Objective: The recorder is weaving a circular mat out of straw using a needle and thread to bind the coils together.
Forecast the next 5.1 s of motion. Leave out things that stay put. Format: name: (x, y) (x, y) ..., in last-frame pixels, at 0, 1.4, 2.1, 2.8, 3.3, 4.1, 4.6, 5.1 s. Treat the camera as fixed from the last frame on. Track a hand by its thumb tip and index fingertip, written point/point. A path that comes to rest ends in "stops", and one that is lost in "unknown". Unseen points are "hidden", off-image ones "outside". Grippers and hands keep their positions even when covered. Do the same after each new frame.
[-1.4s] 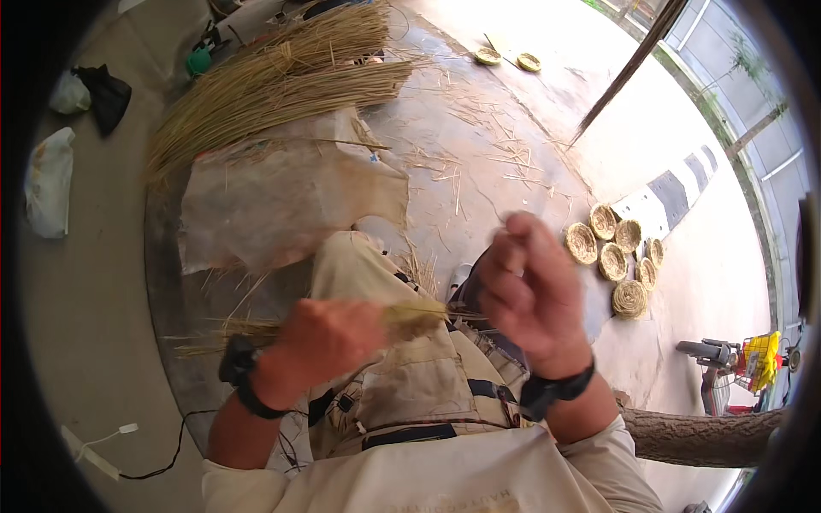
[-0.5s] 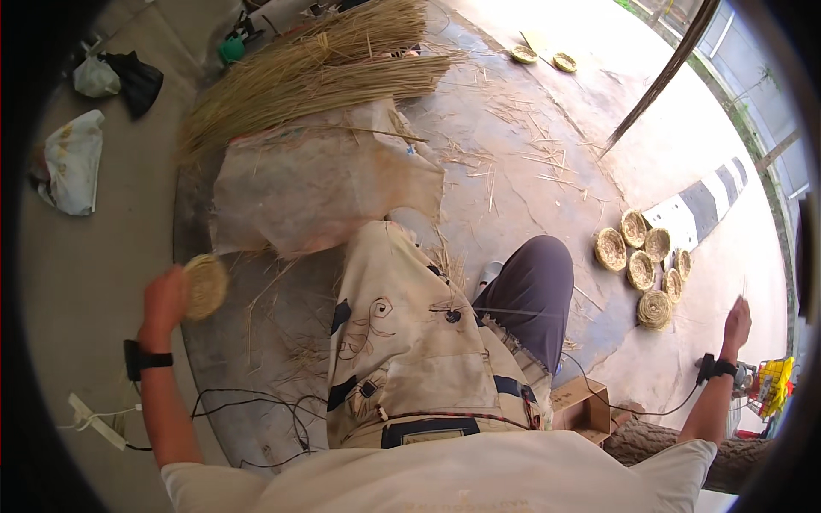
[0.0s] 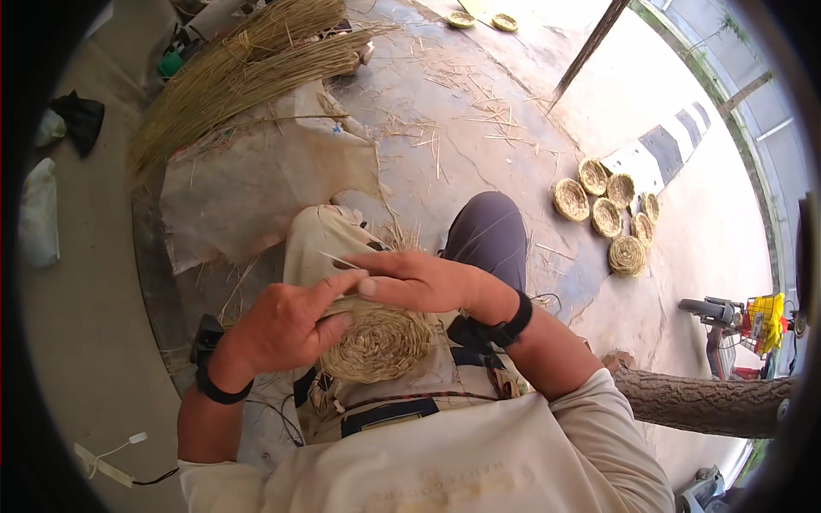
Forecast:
coiled straw mat in progress: (376, 341) (393, 347) (393, 316) (368, 290) (373, 284) (387, 283) (412, 314) (213, 249)
threaded metal needle: (340, 260) hidden (364, 415) (367, 289) (372, 305) (386, 269) (396, 247) (508, 229)
left hand: (344, 324)/(358, 286) (359, 321)/(359, 308) (358, 313)/(355, 306) (332, 282)/(326, 273) (340, 288)/(333, 277) (358, 299)/(351, 279) (383, 323)/(378, 313) (191, 252)/(182, 253)
right hand: (370, 294)/(350, 267) (401, 317)/(413, 312) (363, 395)/(356, 384) (392, 315)/(387, 305) (383, 325)/(387, 321) (379, 313)/(392, 318) (378, 235)/(380, 241) (552, 242)/(546, 232)

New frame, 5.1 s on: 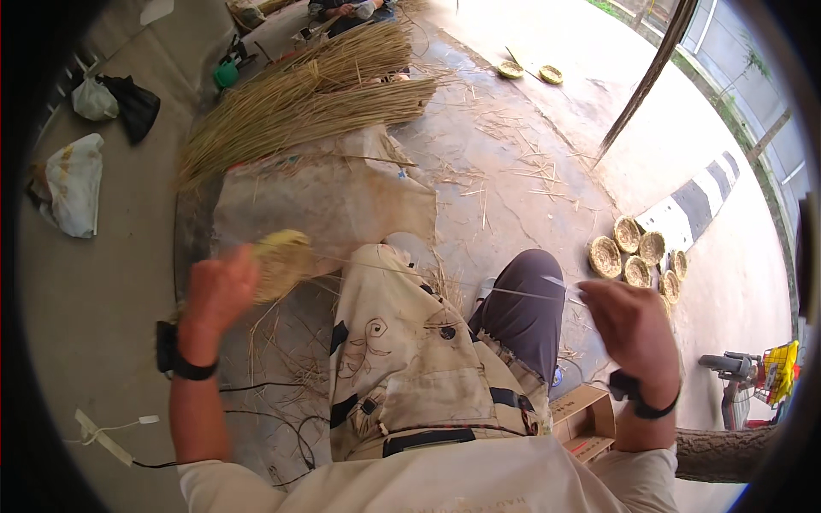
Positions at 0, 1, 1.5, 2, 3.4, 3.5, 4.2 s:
coiled straw mat in progress: (277, 265) (331, 300) (199, 319) (268, 286) (444, 367) stops
threaded metal needle: (561, 285) hidden hidden hidden (506, 318) (506, 318) hidden
left hand: (254, 264)/(244, 263) (299, 283)/(289, 282) (187, 311)/(182, 312) (244, 275)/(235, 275) (416, 346)/(434, 310) (416, 346)/(434, 310) (422, 350)/(440, 327)
right hand: (597, 299)/(592, 290) (718, 213)/(710, 199) unknown

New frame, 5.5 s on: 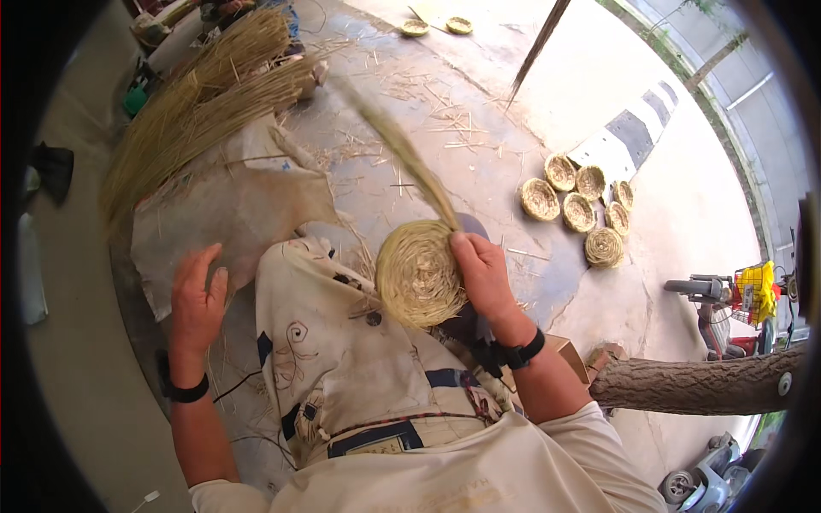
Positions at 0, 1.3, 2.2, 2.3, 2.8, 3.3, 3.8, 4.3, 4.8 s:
coiled straw mat in progress: (421, 272) (456, 265) (449, 260) (448, 261) (445, 258) (388, 308) (361, 296) (433, 294) (401, 335)
small bunch of straw stalks: hidden (228, 146) (214, 177) (210, 175) (165, 128) (125, 169) hidden (250, 340) (323, 339)
left hand: (218, 273)/(216, 247) (255, 140)/(245, 129) (259, 173)/(254, 168) (250, 169)/(251, 163) (181, 127)/(170, 123) (136, 165)/(140, 150) unknown
right hand: (454, 238)/(450, 255) (501, 237)/(488, 251) (492, 235)/(479, 244) (489, 235)/(477, 244) (488, 232)/(479, 247) (404, 262)/(407, 278) (370, 254)/(391, 268) (463, 264)/(468, 269) (419, 311)/(427, 301)

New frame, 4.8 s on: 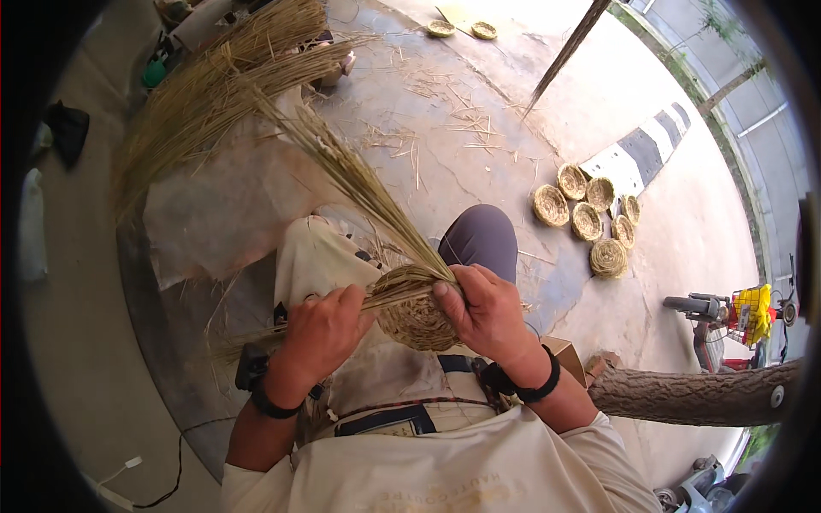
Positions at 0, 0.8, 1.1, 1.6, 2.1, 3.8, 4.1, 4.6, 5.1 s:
coiled straw mat in progress: (418, 309) (405, 345) (404, 345) (399, 342) (398, 341) (393, 353) (399, 351) (410, 340) (409, 322)
threaded metal needle: hidden hidden (391, 277) (381, 273) hidden (385, 295) (388, 293) (378, 349) (367, 412)
small bunch of straw stalks: (336, 312) (315, 335) (314, 341) (271, 319) (256, 307) hidden hidden hidden hidden
left hand: (369, 317)/(351, 308) (368, 334)/(363, 297) (366, 339)/(363, 305) (356, 316)/(339, 289) (349, 304)/(332, 300) (364, 299)/(359, 266) (373, 321)/(360, 311) (378, 314)/(372, 309) (373, 316)/(377, 298)
right hand: (438, 286)/(446, 278) (398, 296)/(418, 294) (382, 289)/(389, 278) (387, 280)/(394, 275) (383, 270)/(392, 282) (381, 305)/(386, 304) (385, 309)/(383, 296) (426, 273)/(417, 269) (373, 396)/(356, 385)

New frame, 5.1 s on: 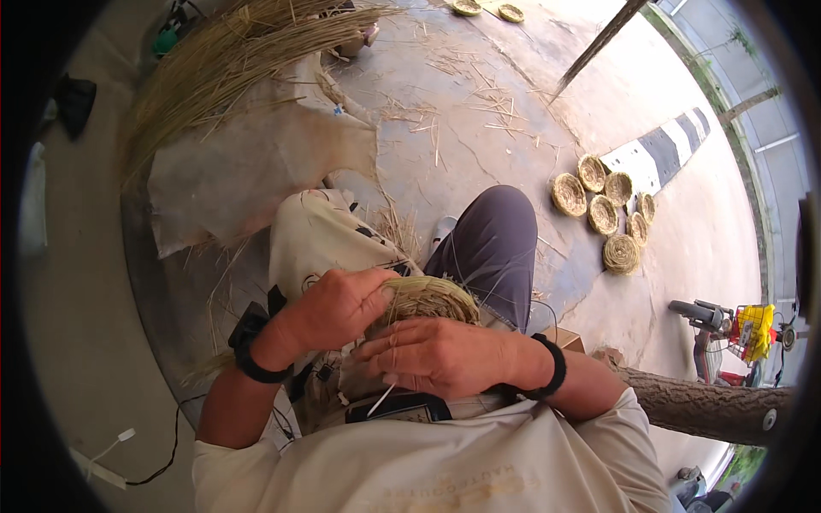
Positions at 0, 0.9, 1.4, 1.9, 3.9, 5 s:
coiled straw mat in progress: (427, 305) (373, 254) (390, 262) (403, 253) (160, 252) (394, 325)
threaded metal needle: (381, 400) (396, 267) (389, 285) hidden hidden (446, 170)
left hand: (390, 297)/(395, 278) (328, 243)/(325, 242) (351, 257)/(346, 254) (366, 272)/(356, 252) (142, 247)/(134, 253) (377, 297)/(392, 273)
right hand: (388, 384)/(370, 371) (430, 291)/(421, 280) (399, 297)/(396, 295) (392, 286)/(388, 299) (709, 284)/(712, 278) (442, 190)/(427, 216)

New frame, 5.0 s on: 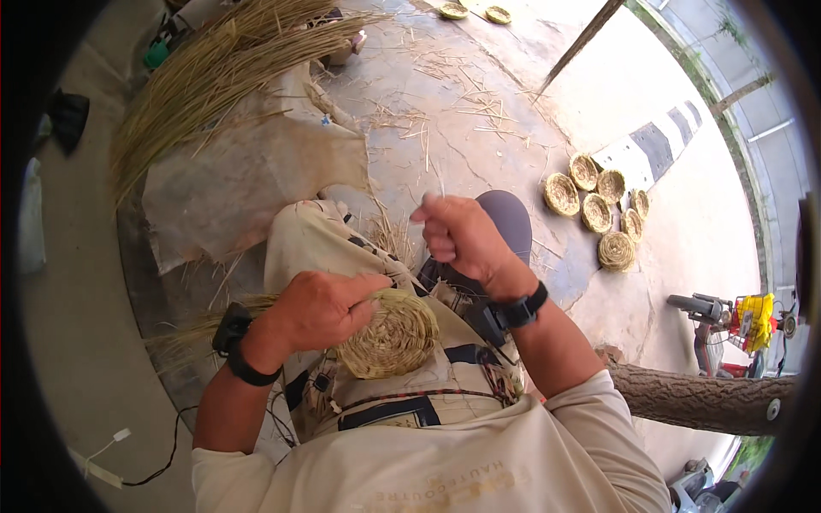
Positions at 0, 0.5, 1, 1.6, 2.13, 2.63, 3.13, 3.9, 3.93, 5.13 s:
coiled straw mat in progress: (387, 333) (387, 337) (368, 315) (347, 290) (364, 285) (381, 271) (389, 273) (354, 279) (335, 273) (365, 322)
threaded metal needle: (436, 177) (396, 283) (413, 274) (435, 263) (362, 301) hidden hidden hidden hidden (349, 249)
left hand: (370, 306)/(384, 281) (349, 314)/(347, 300) (357, 311)/(359, 290) (310, 273)/(306, 273) (327, 279)/(322, 269) (349, 288)/(339, 277) (355, 290)/(345, 276) (321, 289)/(314, 276) (304, 280)/(296, 269) (327, 303)/(345, 260)
right hand: (432, 198)/(418, 223) (406, 312)/(435, 304) (332, 344)/(316, 328) (479, 271)/(466, 261) (376, 314)/(378, 310) (372, 306)/(383, 310) (381, 308)/(386, 307) (439, 241)/(405, 234) (481, 248)/(443, 241) (377, 258)/(354, 220)

